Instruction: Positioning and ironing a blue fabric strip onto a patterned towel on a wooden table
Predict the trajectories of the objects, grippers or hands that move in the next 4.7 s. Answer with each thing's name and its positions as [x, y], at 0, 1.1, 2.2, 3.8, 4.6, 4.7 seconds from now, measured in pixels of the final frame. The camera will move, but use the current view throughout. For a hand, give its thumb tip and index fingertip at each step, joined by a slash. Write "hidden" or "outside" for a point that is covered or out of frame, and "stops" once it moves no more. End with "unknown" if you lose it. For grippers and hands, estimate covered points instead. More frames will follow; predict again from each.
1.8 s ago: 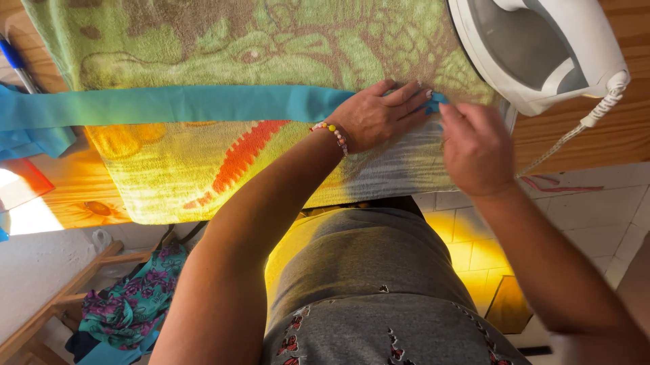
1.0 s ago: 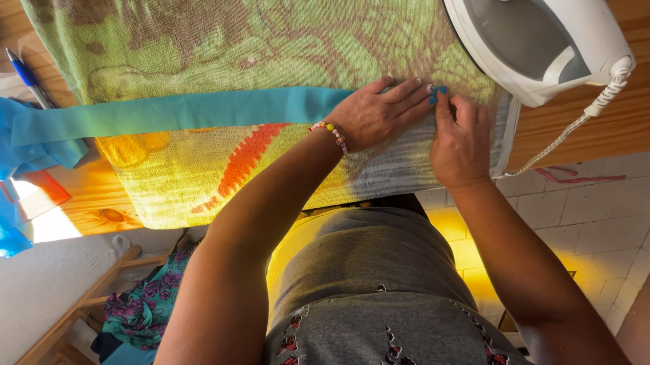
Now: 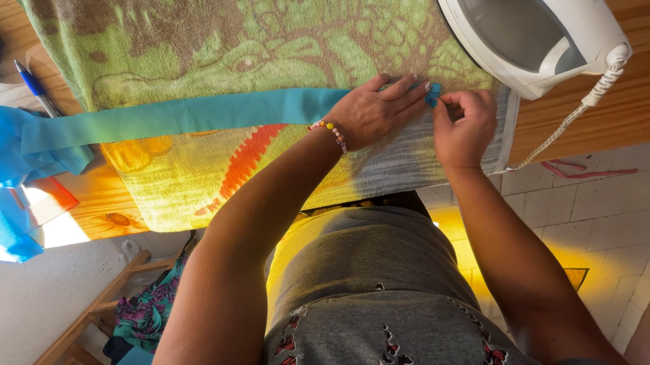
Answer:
white steam iron: [532, 36] [532, 36] [532, 36] hidden [485, 131] [486, 131]
left hand: [403, 107]/[430, 97] [402, 109]/[426, 99] [388, 105]/[421, 102] [389, 109]/[428, 103] stops
right hand: [435, 102]/[443, 103] [441, 98]/[436, 91] [437, 103]/[440, 89] unknown

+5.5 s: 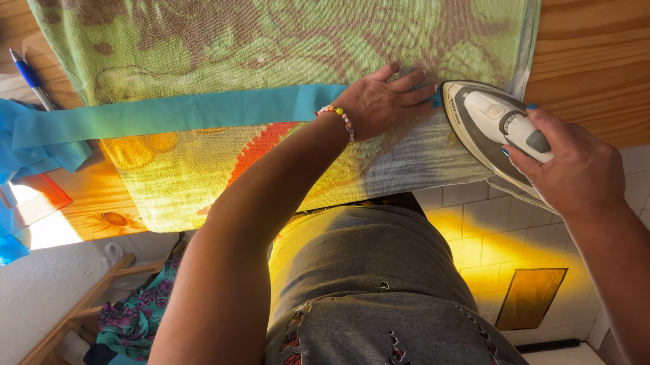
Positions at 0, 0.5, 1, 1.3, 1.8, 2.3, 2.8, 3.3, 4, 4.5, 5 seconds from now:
white steam iron: [503, 134] [504, 133] [499, 122] [487, 117] [482, 114] [481, 115] [475, 117] [465, 114] [463, 115] [460, 115] [447, 111]
left hand: [401, 108]/[432, 104] [402, 108]/[428, 104] [403, 111]/[424, 103] [406, 111]/[423, 104] [390, 105]/[404, 99] [381, 97]/[375, 100] [377, 95]/[373, 98] [379, 107]/[373, 100] [372, 99]/[368, 106] [370, 95]/[365, 101] [370, 98]/[362, 104]
right hand: [511, 146]/[534, 111] [514, 142]/[535, 108] [508, 133]/[530, 95] [496, 125]/[521, 91] [485, 121]/[514, 96] [484, 124]/[513, 99] [476, 126]/[504, 99] [466, 124]/[490, 96] [465, 125]/[490, 97] [462, 123]/[487, 96] [448, 121]/[472, 92]

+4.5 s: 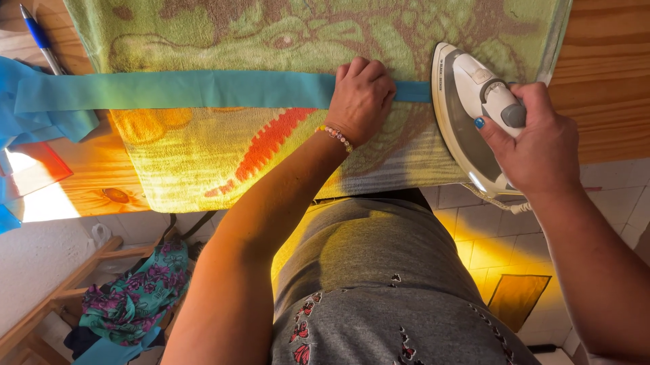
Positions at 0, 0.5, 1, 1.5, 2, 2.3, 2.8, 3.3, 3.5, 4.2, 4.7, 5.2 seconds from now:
white steam iron: [480, 115] [468, 110] [482, 110] [466, 104] [464, 104] [464, 105] [444, 105] [435, 102] [435, 103] [430, 104] [430, 104] [444, 103]
left hand: [395, 88]/[388, 93] [394, 90]/[385, 96] [394, 92]/[385, 96] [373, 96]/[366, 102] [362, 95]/[357, 96] [358, 92]/[352, 97] [359, 92]/[348, 93] [339, 94]/[330, 98] [333, 94]/[319, 92] [325, 93]/[319, 92] [312, 88]/[307, 93] [325, 102]/[324, 86]
right hand: [485, 122]/[513, 97] [471, 119]/[499, 91] [490, 125]/[509, 86] [474, 119]/[494, 85] [473, 119]/[491, 85] [472, 120]/[490, 84] [454, 123]/[468, 84] [445, 120]/[459, 82] [444, 121]/[457, 82] [441, 123]/[454, 85] [441, 124]/[453, 85] [453, 124]/[466, 85]

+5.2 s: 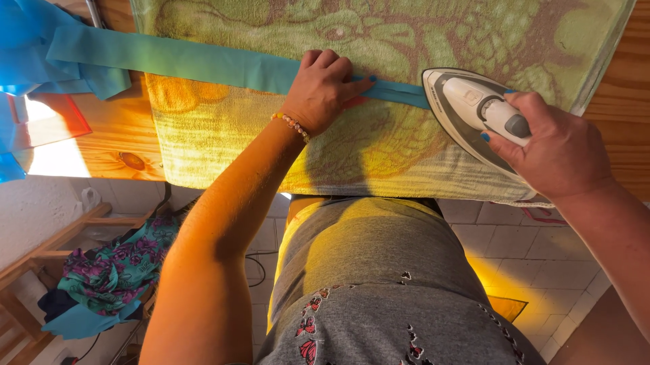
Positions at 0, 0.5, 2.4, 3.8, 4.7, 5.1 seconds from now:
white steam iron: [485, 118] [473, 113] [446, 105] [441, 101] [434, 102] [429, 104]
right hand: [491, 139]/[512, 103] [483, 135]/[499, 95] [463, 136]/[467, 84] [458, 129]/[462, 85] [450, 129]/[456, 85] [446, 129]/[451, 87]

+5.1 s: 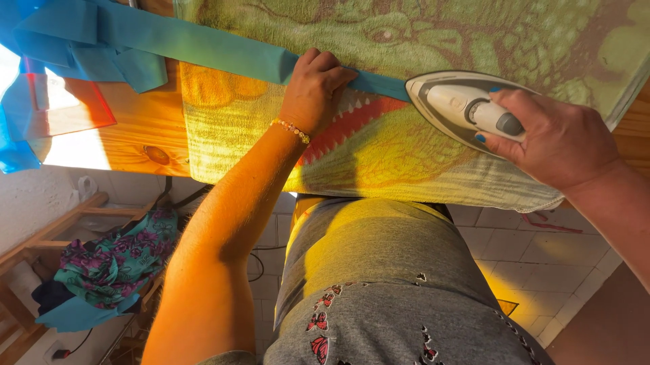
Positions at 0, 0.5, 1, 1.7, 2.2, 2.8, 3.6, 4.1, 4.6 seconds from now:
white steam iron: [476, 113] [475, 114] [451, 104] [446, 105] [446, 105] [440, 103] [403, 92] [392, 90] [401, 90]
long blue fabric strip: [314, 73] [313, 73] [313, 70] [310, 73] [306, 71] [309, 70] [307, 69] [294, 69] [280, 64]
left hand: [352, 75]/[355, 74] [350, 75]/[353, 73] [350, 83]/[349, 77] [309, 78]/[303, 68] [296, 73]/[283, 76] [288, 67]/[275, 70] [289, 66]/[275, 67] [269, 65]/[260, 67] [227, 72]/[228, 60]
right hand: [492, 138]/[503, 97] [490, 143]/[490, 97] [467, 133]/[464, 87] [463, 132]/[459, 87] [465, 133]/[461, 87] [458, 130]/[452, 86] [415, 121]/[407, 71] [406, 115]/[399, 70] [414, 120]/[408, 75]

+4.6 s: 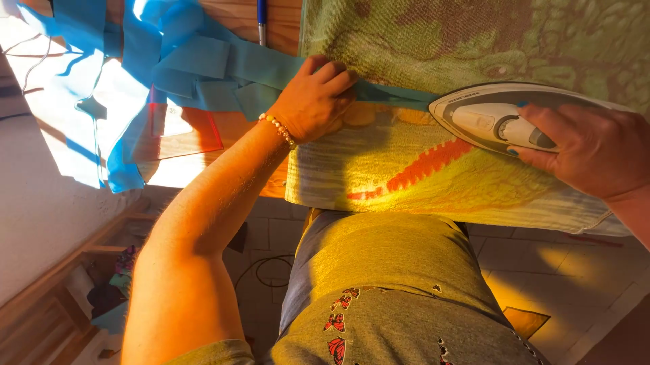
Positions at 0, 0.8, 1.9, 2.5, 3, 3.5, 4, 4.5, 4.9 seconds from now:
white steam iron: [511, 122] [512, 123] [496, 119] [475, 113] [471, 113] [464, 111] [449, 108] [469, 132] [488, 155]
long blue fabric strip: [406, 98] [410, 98] [403, 96] [387, 91] [383, 92] [376, 90] [366, 87] [394, 94] [420, 100]
left hand: [350, 105]/[353, 94] [337, 102]/[347, 91] [362, 87]/[366, 88] [356, 100]/[355, 94] [339, 85]/[335, 88] [336, 83]/[333, 84] [354, 96]/[363, 77] [386, 117]/[403, 81] [404, 157]/[416, 90]
right hand: [522, 151]/[524, 108] [521, 152]/[524, 110] [506, 148]/[508, 110] [481, 145]/[480, 102] [481, 147]/[477, 101] [475, 150]/[467, 101] [448, 144]/[449, 94] [453, 161]/[479, 128] [480, 178]/[513, 152]

